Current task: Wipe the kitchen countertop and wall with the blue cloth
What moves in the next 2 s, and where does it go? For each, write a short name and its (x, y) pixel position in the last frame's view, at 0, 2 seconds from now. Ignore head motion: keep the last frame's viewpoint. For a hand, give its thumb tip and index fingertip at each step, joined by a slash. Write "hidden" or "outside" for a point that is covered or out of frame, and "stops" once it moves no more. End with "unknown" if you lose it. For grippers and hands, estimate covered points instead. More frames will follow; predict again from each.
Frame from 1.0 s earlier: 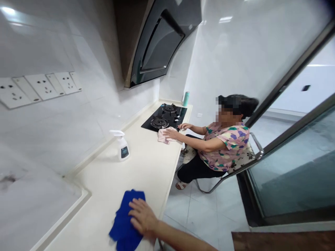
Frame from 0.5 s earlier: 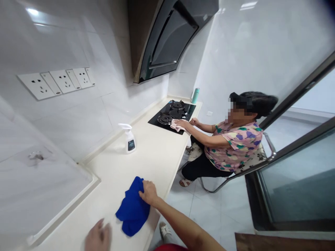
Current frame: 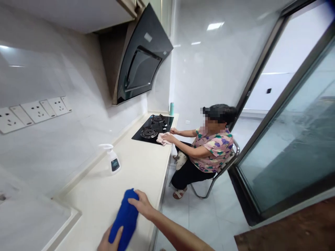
blue cloth: (126, 219) (130, 181)
right hand: (128, 198)/(129, 198) (126, 190)/(128, 179)

